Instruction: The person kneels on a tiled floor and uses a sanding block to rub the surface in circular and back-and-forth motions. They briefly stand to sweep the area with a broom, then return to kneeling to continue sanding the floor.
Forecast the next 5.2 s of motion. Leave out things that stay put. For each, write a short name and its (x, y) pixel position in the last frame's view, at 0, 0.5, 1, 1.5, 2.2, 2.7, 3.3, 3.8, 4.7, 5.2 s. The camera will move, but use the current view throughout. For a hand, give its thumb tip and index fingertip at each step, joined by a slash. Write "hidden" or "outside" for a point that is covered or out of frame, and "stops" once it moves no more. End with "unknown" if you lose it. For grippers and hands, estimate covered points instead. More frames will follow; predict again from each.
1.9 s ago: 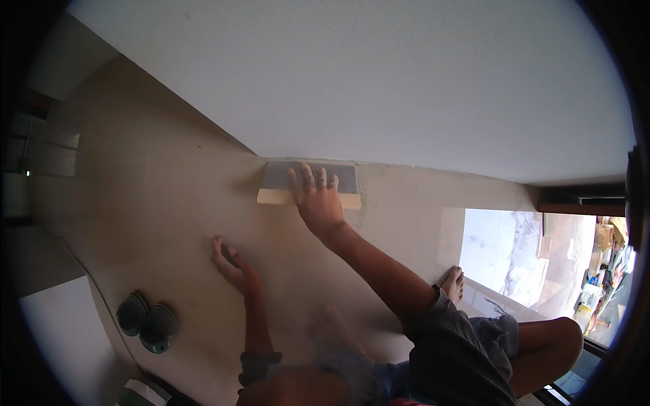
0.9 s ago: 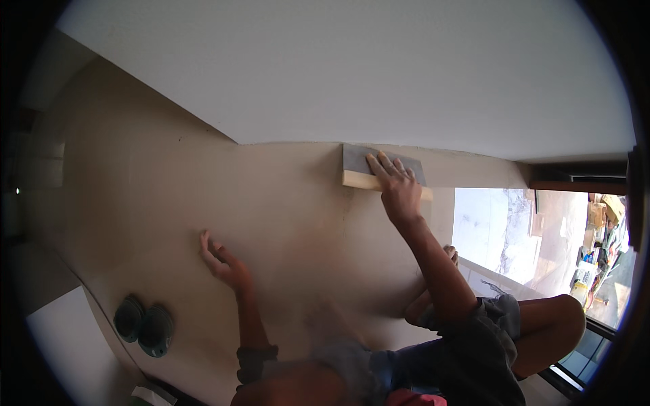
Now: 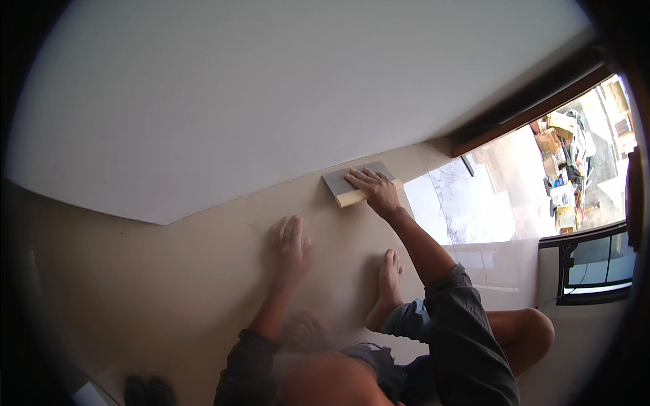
wide metal scraper with wooden handle: (362, 184) (365, 199) (494, 261) (490, 224) (460, 242) (473, 236) (460, 276) (470, 270) (477, 264) (474, 261)
left hand: (302, 242)/(294, 221) (287, 244)/(283, 223) (296, 237)/(290, 213) (331, 267)/(307, 249) (443, 269)/(437, 252) (399, 269)/(396, 215) (402, 270)/(399, 212) (402, 265)/(404, 208) unknown
right hand: (363, 192)/(343, 178) (369, 207)/(350, 193) (496, 273)/(494, 258) (484, 227)/(485, 215) (463, 243)/(462, 227) (467, 241)/(470, 225) (448, 287)/(456, 265) (466, 275)/(471, 257) (479, 263)/(486, 256) (477, 259)/(483, 254)

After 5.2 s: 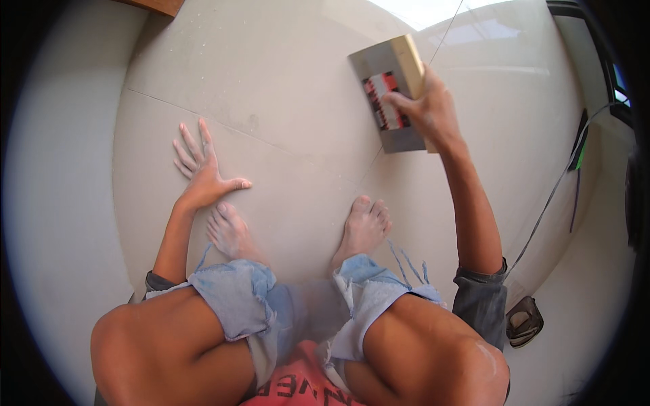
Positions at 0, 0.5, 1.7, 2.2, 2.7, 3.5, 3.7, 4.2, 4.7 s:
wide metal scraper with wooden handle: (392, 95) (410, 79) (415, 81) (415, 84) (417, 87) (415, 88) (415, 88) (347, 124) (396, 65)
right hand: (393, 92)/(414, 68) (396, 76)/(420, 58) (404, 73)/(425, 63) (406, 75)/(427, 68) (408, 76)/(429, 68) (407, 78)/(428, 69) (407, 78)/(428, 70) (353, 118)/(380, 95) (372, 68)/(387, 50)

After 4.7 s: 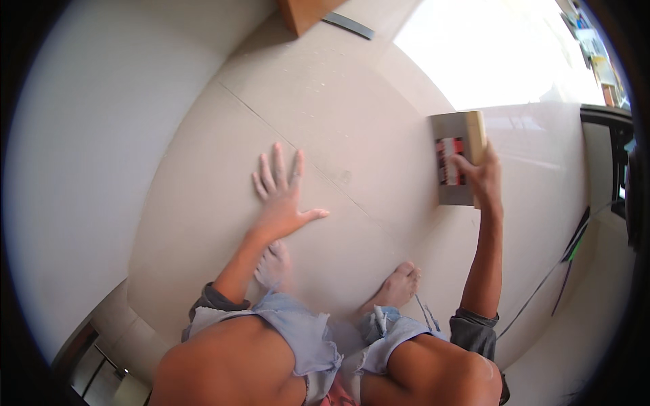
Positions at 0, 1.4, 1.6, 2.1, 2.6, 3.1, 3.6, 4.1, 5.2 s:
wide metal scraper with wooden handle: (459, 159) (468, 61) (451, 36) (406, 42) (471, 80) (503, 87) (493, 67) (480, 136) (484, 69)
left hand: (320, 212)/(296, 151) (245, 207)/(239, 160) (269, 205)/(253, 168) (314, 160)/(305, 116) (356, 161)/(355, 123) (377, 138)/(384, 105) (383, 138)/(389, 105) (381, 137)/(390, 103) (375, 136)/(383, 105)
right hand: (443, 158)/(455, 144) (456, 59)/(471, 61) (441, 30)/(456, 34) (408, 31)/(424, 24) (467, 74)/(478, 72) (491, 82)/(502, 85) (487, 62)/(500, 67) (476, 144)/(471, 114) (483, 69)/(478, 48)

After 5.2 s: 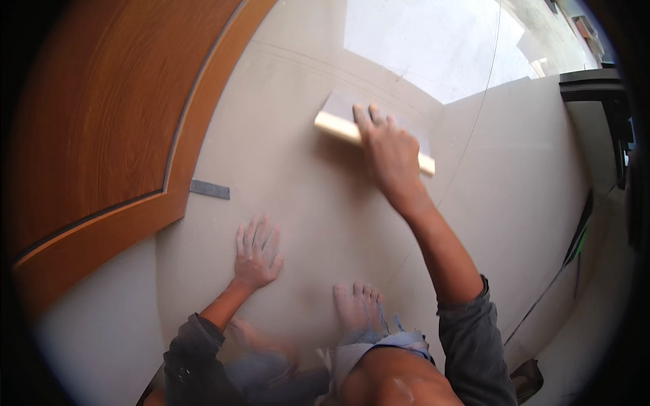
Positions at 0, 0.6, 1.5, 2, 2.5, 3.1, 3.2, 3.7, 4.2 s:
wide metal scraper with wooden handle: (376, 130) (382, 140) (411, 175) (415, 155) (418, 124) (456, 28) (446, 23) (395, 22) (321, 68)
left hand: (275, 252)/(272, 222) (277, 252)/(274, 222) (272, 251)/(270, 221) (267, 250)/(264, 221) (271, 253)/(267, 225) (306, 217)/(301, 184) (308, 217)/(303, 185) (311, 218)/(307, 189) (307, 215)/(302, 184)
right hand: (374, 131)/(360, 101) (383, 141)/(364, 111) (412, 176)/(402, 147) (415, 159)/(407, 128) (415, 128)/(404, 96) (465, 25)/(447, 5) (463, 24)/(444, 5) (393, 28)/(374, 11) (332, 62)/(309, 41)

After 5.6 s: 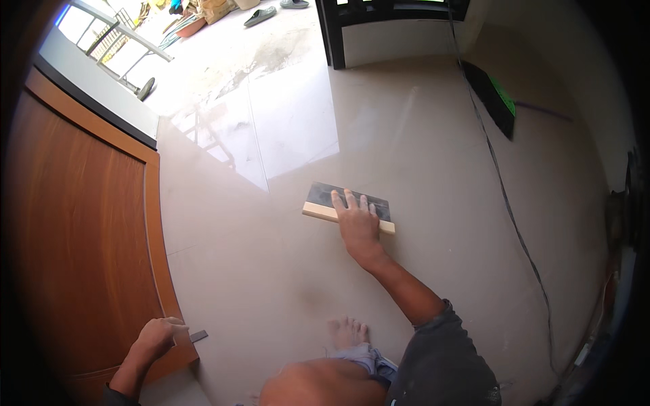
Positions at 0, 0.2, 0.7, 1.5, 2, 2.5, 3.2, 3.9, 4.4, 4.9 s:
wide metal scraper with wooden handle: (349, 208) (401, 253) (439, 256) (501, 239) (363, 121) (300, 140) (406, 102) (415, 101) (244, 233) (132, 308)
green broom with black bristles and purple handle: (503, 97) (503, 97) (503, 97) (503, 97) (503, 97) (500, 107) (562, 175) (554, 112) (588, 68) hidden
left hand: (177, 337)/(188, 329) (181, 339)/(191, 320) (354, 261)/(372, 240) (397, 179)/(403, 171) (353, 120)/(345, 130) (270, 135)/(287, 131) (383, 94)/(393, 95) (394, 116)/(399, 105) (238, 238)/(252, 270) (120, 310)/(129, 321)
right hand: (346, 221)/(335, 200) (397, 260)/(390, 236) (437, 267)/(443, 247) (511, 238)/(512, 253) (478, 110)/(477, 115) (515, 119)/(512, 105) (564, 177)/(565, 163) (551, 140)/(552, 133) (589, 102)/(587, 98) unknown

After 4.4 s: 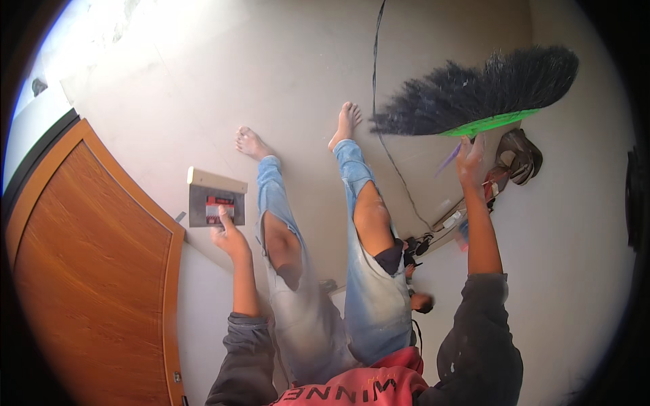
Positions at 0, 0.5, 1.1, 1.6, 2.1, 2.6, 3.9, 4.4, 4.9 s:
wide metal scraper with wooden handle: (217, 199) (172, 248) (168, 250) (166, 234) (171, 241) (163, 255) (88, 221) (101, 224) (114, 228)
green broom with black bristles and purple handle: (487, 124) (424, 241) (362, 244) (355, 191) (331, 174) (314, 136) outside (278, 11) (320, 73)
left hand: (221, 209)/(226, 210) (171, 255)/(173, 254) (166, 258)/(167, 259) (165, 245)/(161, 245) (169, 252)/(163, 253) (165, 265)/(162, 267) (86, 235)/(88, 239) (98, 236)/(100, 236) (115, 240)/(116, 241)
right hand: (463, 136)/(470, 127) (397, 276)/(405, 261) (342, 306)/(345, 296) (338, 266)/(345, 253) (319, 263)/(325, 247) (299, 232)/(306, 214) (299, 79)/(321, 66) (244, 112)/(271, 87) (284, 187)/(305, 168)

